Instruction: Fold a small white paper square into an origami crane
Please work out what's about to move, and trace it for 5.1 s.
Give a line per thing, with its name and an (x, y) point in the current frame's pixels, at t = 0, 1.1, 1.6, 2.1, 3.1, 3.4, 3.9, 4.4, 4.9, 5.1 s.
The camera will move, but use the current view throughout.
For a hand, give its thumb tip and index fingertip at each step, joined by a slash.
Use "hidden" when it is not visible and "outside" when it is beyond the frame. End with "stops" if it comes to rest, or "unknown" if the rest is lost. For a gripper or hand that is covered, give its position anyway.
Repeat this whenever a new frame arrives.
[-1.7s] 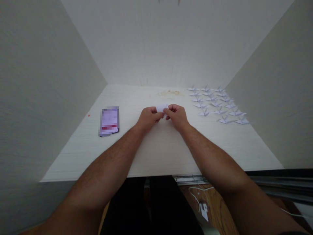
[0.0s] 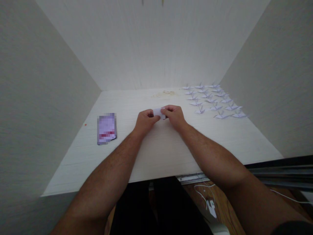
left hand: (159, 117)/(157, 118) (160, 119)/(159, 118) (159, 119)/(158, 118) (163, 117)/(160, 120) (153, 110)/(150, 112) (154, 110)/(151, 114) (156, 112)/(152, 115) (157, 113)/(153, 115) stops
right hand: (161, 110)/(161, 111) (159, 108)/(163, 114) (160, 109)/(163, 114) (161, 110)/(163, 115) (156, 116)/(161, 119) (156, 114)/(160, 116) (160, 108)/(161, 111) (160, 108)/(161, 112) (160, 113)/(159, 106) (161, 117)/(159, 113)

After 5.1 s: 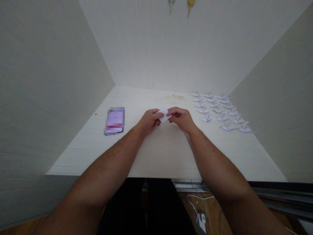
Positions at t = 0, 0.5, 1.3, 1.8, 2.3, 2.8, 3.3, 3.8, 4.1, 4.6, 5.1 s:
left hand: (165, 116)/(162, 116) (165, 118)/(164, 118) (166, 118)/(165, 119) (166, 121)/(165, 119) (167, 122)/(164, 120) (167, 117)/(165, 118) (167, 120)/(165, 121) stops

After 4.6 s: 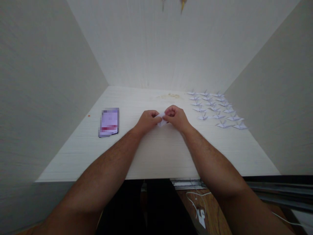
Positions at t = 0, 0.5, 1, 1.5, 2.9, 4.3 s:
small white origami paper: (162, 119) (162, 118) (161, 119) (161, 114) stops
left hand: (161, 119)/(160, 120) (161, 118)/(161, 119) (162, 116)/(159, 119) (160, 114)/(158, 116) stops
right hand: (163, 118)/(166, 114) (163, 116)/(165, 118) (160, 117)/(165, 118) (159, 121)/(162, 120) (160, 117)/(164, 119) (161, 119)/(163, 116)

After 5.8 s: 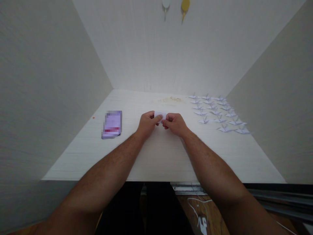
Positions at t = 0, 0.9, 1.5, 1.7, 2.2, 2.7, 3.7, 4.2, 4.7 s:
left hand: (163, 116)/(160, 119) (164, 116)/(162, 119) (150, 103)/(160, 116) (164, 118)/(163, 115) (162, 117)/(160, 117) stops
right hand: (161, 121)/(166, 124) (161, 121)/(167, 125) (162, 118)/(165, 122) (164, 118)/(162, 116) (163, 117)/(166, 120) (165, 117)/(162, 115) (167, 118)/(163, 119) (167, 115)/(166, 117) (165, 117)/(166, 120)

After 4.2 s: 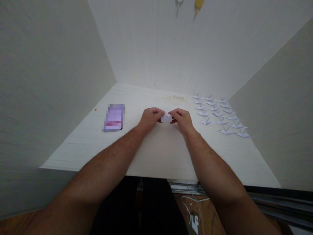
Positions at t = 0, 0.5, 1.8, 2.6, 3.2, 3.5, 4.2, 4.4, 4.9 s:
right hand: (170, 112)/(168, 114) (167, 115)/(168, 118) (166, 117)/(167, 119) stops

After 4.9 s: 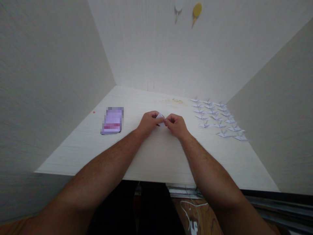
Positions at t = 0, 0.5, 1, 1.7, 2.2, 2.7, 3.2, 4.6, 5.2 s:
left hand: (166, 119)/(163, 118) (154, 106)/(158, 114) (163, 116)/(162, 118) (166, 116)/(161, 118) (164, 115)/(160, 117) (164, 118)/(161, 120) stops
right hand: (164, 120)/(167, 124) (164, 122)/(166, 125) (165, 121)/(167, 124) (165, 121)/(167, 124) (165, 120)/(167, 122) (168, 117)/(169, 116) (168, 117)/(170, 114) (167, 117)/(168, 118) (166, 117)/(169, 118)

